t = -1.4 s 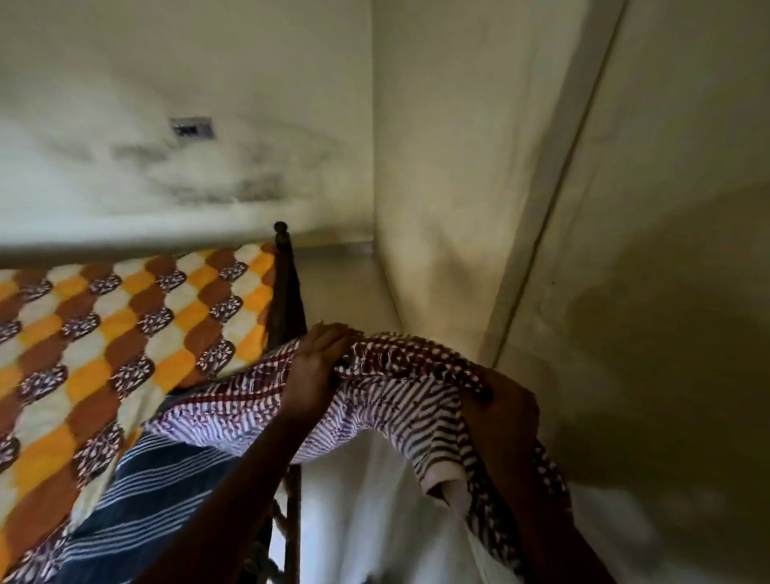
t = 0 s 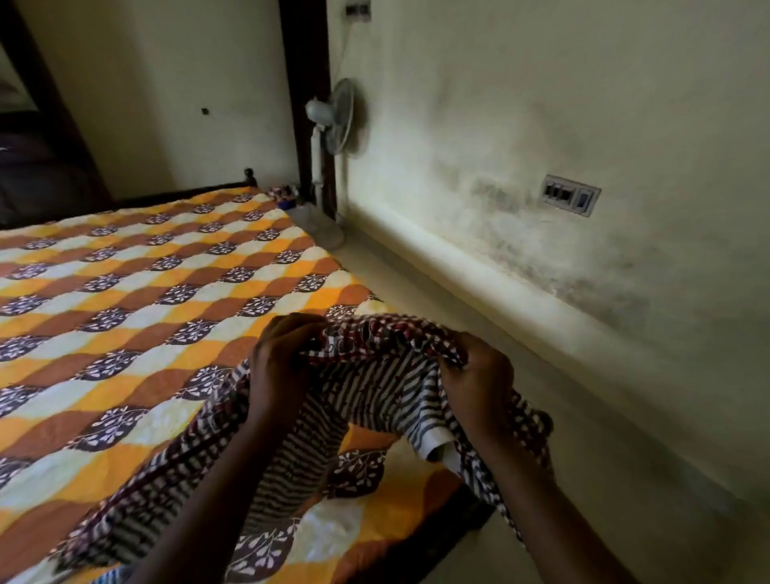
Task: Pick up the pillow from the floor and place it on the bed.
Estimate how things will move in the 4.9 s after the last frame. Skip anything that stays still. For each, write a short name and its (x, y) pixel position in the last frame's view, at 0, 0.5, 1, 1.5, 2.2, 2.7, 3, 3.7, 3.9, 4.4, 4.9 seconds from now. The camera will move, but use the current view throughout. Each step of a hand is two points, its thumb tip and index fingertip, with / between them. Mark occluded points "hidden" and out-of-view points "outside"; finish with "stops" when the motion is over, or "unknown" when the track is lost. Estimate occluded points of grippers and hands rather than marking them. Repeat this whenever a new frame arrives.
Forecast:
maroon and white floral pillow: (349, 385) (342, 386) (378, 428) (367, 440) (414, 461) (420, 461) (406, 459) (393, 496) (400, 493) (392, 489) (388, 491)
left hand: (318, 353)/(327, 327) (348, 401)/(338, 403) (400, 492)/(381, 486) (357, 477)/(351, 515) (411, 548)/(396, 562) outside outside outside outside (334, 503)/(300, 487) (333, 503)/(300, 489)
right hand: (435, 347)/(436, 337) (407, 383)/(394, 380) (439, 425)/(437, 414) (439, 412)/(447, 410) (526, 431)/(526, 423) (451, 500)/(436, 492) outside/(353, 531) outside (381, 583)/(350, 555) (364, 488)/(350, 462) (391, 440)/(383, 418)

